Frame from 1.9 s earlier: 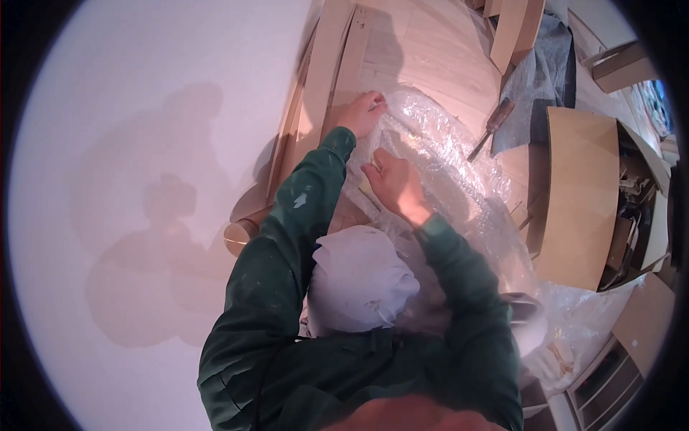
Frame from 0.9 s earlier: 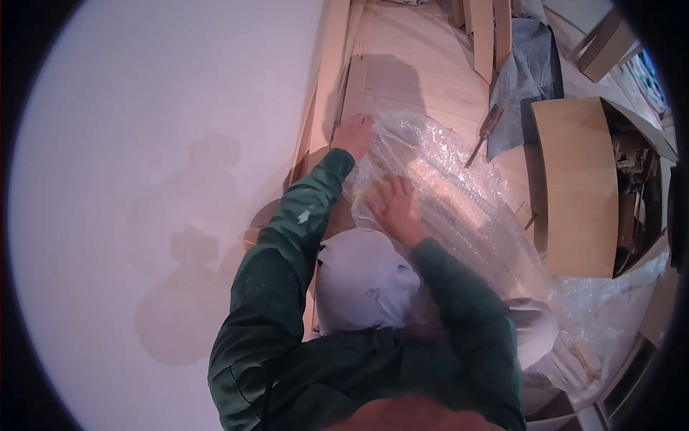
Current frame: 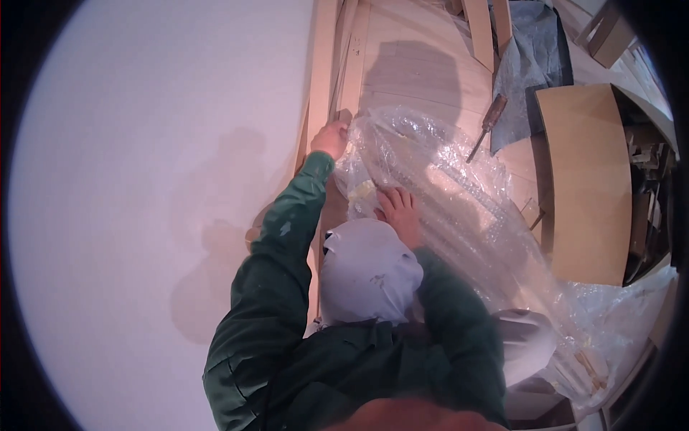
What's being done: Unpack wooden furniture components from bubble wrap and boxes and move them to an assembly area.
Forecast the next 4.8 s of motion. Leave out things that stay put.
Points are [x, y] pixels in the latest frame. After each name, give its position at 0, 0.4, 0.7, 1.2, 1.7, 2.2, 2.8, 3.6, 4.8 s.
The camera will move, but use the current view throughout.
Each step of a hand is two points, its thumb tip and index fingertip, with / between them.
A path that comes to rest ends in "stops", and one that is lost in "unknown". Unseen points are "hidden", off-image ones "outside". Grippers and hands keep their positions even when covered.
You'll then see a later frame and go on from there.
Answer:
clear bubble wrap sheet: [463, 215] [473, 222] [480, 235] [464, 217] [464, 214] [471, 219] [459, 257] [487, 260] [517, 298]
left hand: [349, 135]/[345, 130] [364, 152]/[341, 131] [388, 151]/[387, 137] [378, 168]/[375, 164] [374, 164]/[375, 163] [374, 165]/[379, 149] [386, 142]/[391, 132] [415, 129]/[412, 121] [426, 192]/[424, 192]
right hand: [378, 212]/[380, 194] [380, 208]/[380, 203] [427, 208]/[427, 201] [384, 207]/[385, 185] [378, 215]/[381, 206] [421, 165]/[428, 160] [543, 213]/[544, 204] [521, 252]/[525, 248] [493, 274]/[497, 274]

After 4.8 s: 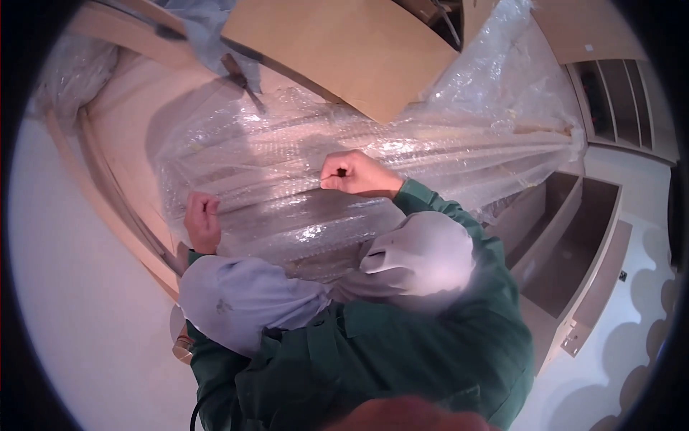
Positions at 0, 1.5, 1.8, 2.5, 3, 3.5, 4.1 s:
clear bubble wrap sheet: [344, 183] [406, 159] [387, 154] [314, 156] [323, 176] stops
wooden-handled chisel: [242, 81] [242, 81] [242, 81] [242, 81] [242, 81] [245, 80] [301, 102]
left hand: [214, 199]/[213, 201] [393, 166]/[404, 146] [405, 197]/[415, 170] [390, 151]/[388, 144] [266, 106]/[249, 105] [268, 105]/[263, 102] [326, 130]/[321, 129]
right hand: [325, 186]/[329, 182] [485, 140]/[490, 140] [476, 165]/[488, 157] [585, 212]/[589, 203] unknown

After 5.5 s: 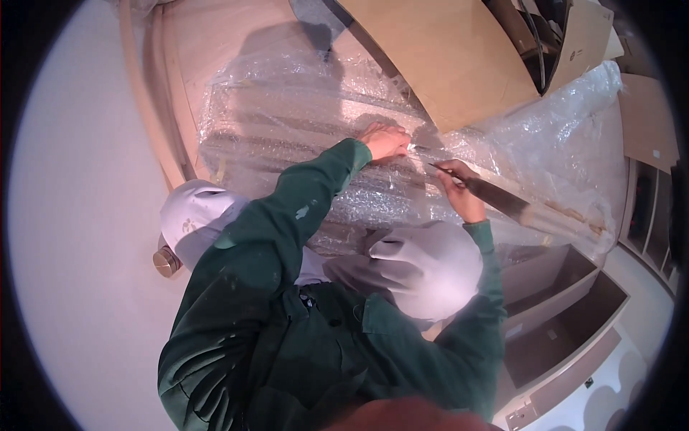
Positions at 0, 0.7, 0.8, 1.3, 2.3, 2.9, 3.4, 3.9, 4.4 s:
clear bubble wrap sheet: [382, 178] [400, 175] [405, 179] [478, 204] [476, 191] [460, 183] [458, 163] [456, 173] [446, 176]
wooden-handled chisel: [481, 190] [451, 161] [493, 144] [547, 276] [556, 248] [549, 242] [518, 218] [530, 203] [555, 231]
left hand: [406, 154]/[401, 147] [402, 135]/[401, 128] [402, 134]/[400, 128] [514, 200]/[528, 195] [521, 184]/[520, 179] [492, 176]/[504, 180] [496, 136]/[503, 140] [491, 166]/[493, 161] [470, 165]/[474, 160]
right hand: [440, 174]/[440, 168] [447, 169]/[448, 165] [456, 164]/[460, 163] [523, 236]/[520, 239] [536, 212]/[528, 209] [522, 205]/[522, 204] [481, 189]/[473, 189] [500, 176]/[489, 178] [526, 195]/[522, 192]

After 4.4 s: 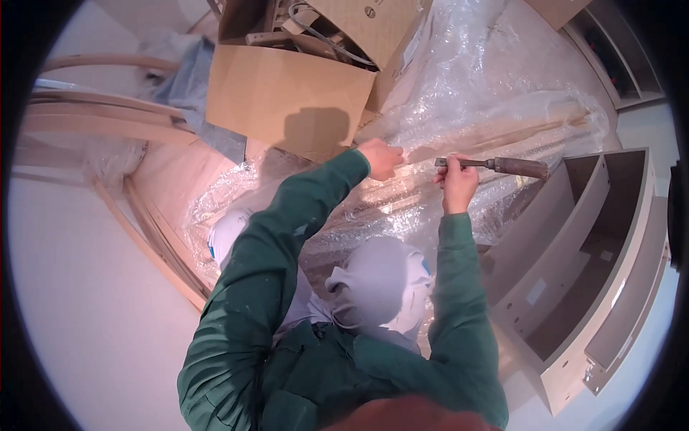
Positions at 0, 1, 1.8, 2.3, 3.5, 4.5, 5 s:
clear bubble wrap sheet: [382, 194] [361, 191] [383, 199] [381, 202] [344, 226] [306, 233] [309, 237]
wooden-handled chisel: [496, 165] [423, 182] [451, 249] hidden hidden hidden hidden
left hand: [390, 172]/[395, 164] [376, 153]/[378, 147] [378, 173]/[378, 169] [408, 167]/[393, 170] [365, 191]/[357, 188] [342, 209]/[344, 205] [316, 167]/[318, 164]
right hand: [453, 156]/[449, 156] [383, 207]/[382, 208] [430, 269]/[427, 268] [393, 186]/[402, 190] [351, 211]/[363, 208] [336, 221]/[338, 213] [368, 282]/[376, 280]

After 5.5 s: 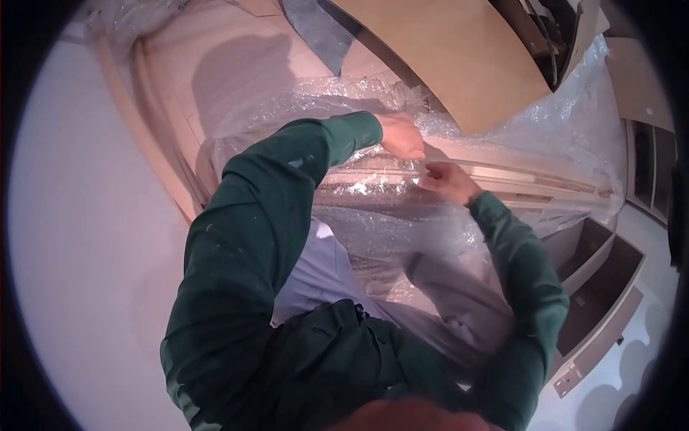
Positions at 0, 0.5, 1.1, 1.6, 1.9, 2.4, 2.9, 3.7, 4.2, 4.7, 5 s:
clear bubble wrap sheet: [382, 189] [371, 183] [355, 182] [394, 114] [333, 175] [343, 117] [359, 103] [329, 111] [324, 103] [308, 104] [312, 105]
left hand: [417, 161]/[407, 155] [406, 100]/[391, 98] [379, 136]/[364, 134] [368, 86]/[351, 88] [373, 106]/[362, 107] [334, 115]/[318, 114] [333, 93]/[324, 89] [289, 111]/[275, 118] [275, 85]/[264, 83] [251, 134]/[244, 116] [236, 113]/[238, 110]
right hand: [422, 182]/[428, 171] [389, 212]/[396, 218] [357, 153]/[371, 165] [339, 215]/[347, 211] [348, 203]/[356, 197] [305, 159]/[309, 158] [319, 227]/[322, 215] [266, 167]/[276, 165] [264, 224]/[266, 214] [239, 175]/[237, 173] [238, 183]/[238, 174]

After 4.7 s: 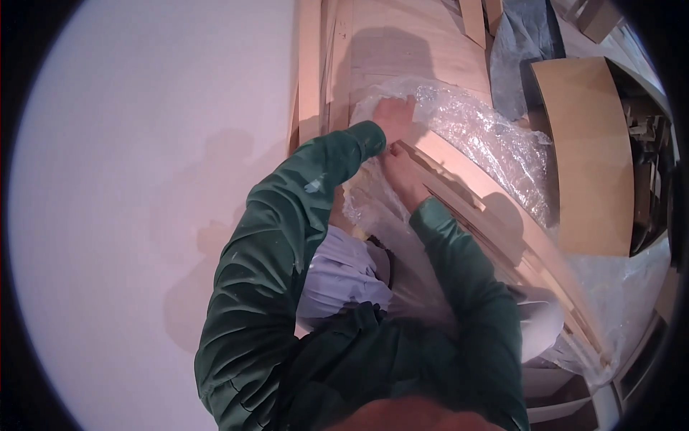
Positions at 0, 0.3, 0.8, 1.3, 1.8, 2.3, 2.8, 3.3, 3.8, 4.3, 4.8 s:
clear bubble wrap sheet: [479, 140] [483, 143] [475, 131] [485, 143] [487, 145] [479, 145] [478, 138] [497, 161] [493, 286] stops
long light wooden frame boards: [484, 210] [484, 210] [484, 210] [484, 210] [484, 210] [484, 210] [484, 210] [492, 219] [516, 260] [522, 243] [530, 236]
left hand: [413, 124]/[415, 105] [409, 97]/[410, 96] [405, 93]/[405, 82] [389, 109]/[386, 100] [368, 104]/[363, 103] [361, 133]/[360, 122] [351, 140]/[351, 133] [346, 127]/[345, 123] [426, 196]/[449, 175] [439, 186]/[460, 163] [438, 160]/[471, 138]
right hand: [382, 148]/[379, 144] [382, 154]/[386, 147] [367, 201]/[368, 191] [352, 181]/[364, 161] [365, 188]/[378, 156] [362, 216]/[360, 189] [384, 206]/[389, 193] [519, 256]/[524, 239] [507, 264]/[526, 245] [519, 251]/[536, 238] [527, 247]/[548, 221]

